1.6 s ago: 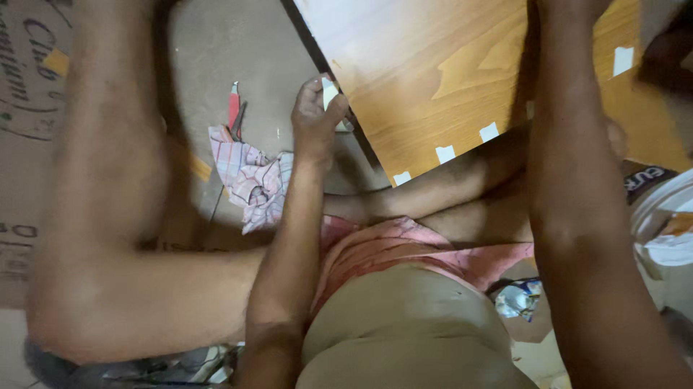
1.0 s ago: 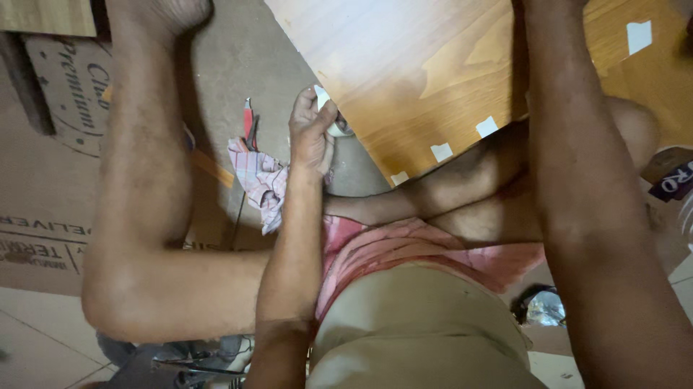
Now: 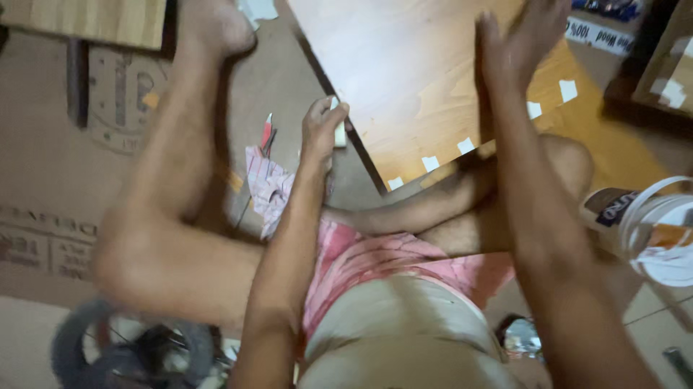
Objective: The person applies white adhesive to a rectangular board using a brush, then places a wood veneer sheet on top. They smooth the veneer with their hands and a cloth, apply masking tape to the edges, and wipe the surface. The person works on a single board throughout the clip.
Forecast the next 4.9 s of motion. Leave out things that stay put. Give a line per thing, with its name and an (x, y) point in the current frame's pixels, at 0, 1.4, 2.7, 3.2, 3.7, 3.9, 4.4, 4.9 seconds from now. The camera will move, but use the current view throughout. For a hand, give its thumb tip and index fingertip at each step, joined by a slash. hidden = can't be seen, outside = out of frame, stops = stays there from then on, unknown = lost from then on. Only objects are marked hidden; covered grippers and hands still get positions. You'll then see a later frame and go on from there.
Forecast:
roll of white masking tape: (339, 122) (384, 185) (403, 170) (398, 170) (402, 165) (407, 174) (380, 166) (384, 160)
left hand: (347, 105)/(343, 99) (389, 205)/(396, 173) (410, 160)/(411, 158) (410, 154)/(407, 156) (409, 151)/(411, 156) (407, 149)/(410, 153) (380, 167)/(381, 145) (389, 163)/(368, 133)

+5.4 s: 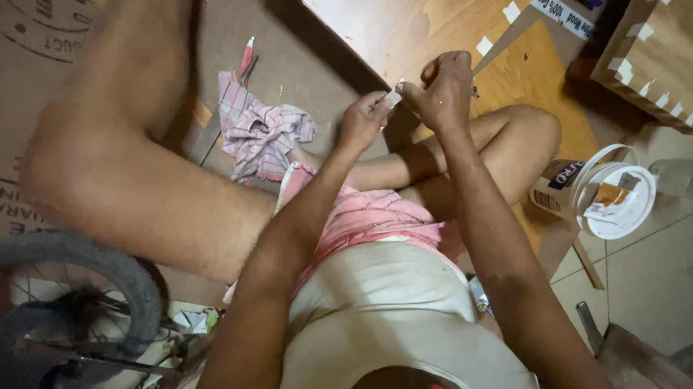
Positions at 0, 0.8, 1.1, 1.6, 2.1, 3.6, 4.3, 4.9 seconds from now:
roll of white masking tape: (381, 111) (383, 116) (383, 115) (374, 118) (375, 104) (368, 100) (364, 107) (361, 86)
left hand: (390, 100)/(391, 96) (391, 96)/(393, 98) (387, 98)/(392, 103) (375, 93)/(382, 92) (377, 102)/(379, 72) (372, 75)/(379, 79) (359, 85)/(361, 78) (361, 91)/(356, 56)
right hand: (402, 86)/(432, 78) (397, 92)/(412, 67) (397, 92)/(402, 77) (403, 85)/(404, 73) (386, 91)/(390, 84) (372, 78)/(380, 58) (379, 62)/(378, 51) (369, 74)/(374, 71)

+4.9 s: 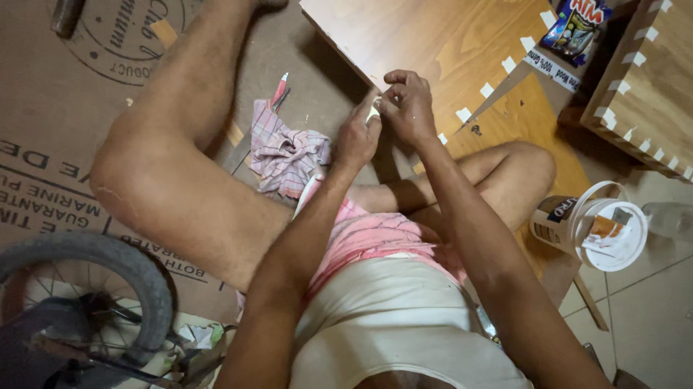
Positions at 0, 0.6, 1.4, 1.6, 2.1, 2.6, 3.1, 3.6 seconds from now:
roll of white masking tape: (374, 113) (363, 117) (368, 120) (369, 119) (356, 126) (365, 104) (355, 89) (351, 103)
left hand: (374, 117)/(371, 88) (367, 98)/(369, 95) (367, 97)/(371, 103) (369, 97)/(372, 101) (355, 106)/(360, 100) (366, 103)/(363, 74) (359, 77)/(356, 79) (356, 80)/(354, 80)
right hand: (381, 105)/(385, 102) (377, 81)/(398, 65) (375, 86)/(376, 68) (372, 91)/(375, 72) (375, 83)/(375, 72) (371, 93)/(373, 88) (366, 67)/(376, 57) (361, 63)/(379, 53)

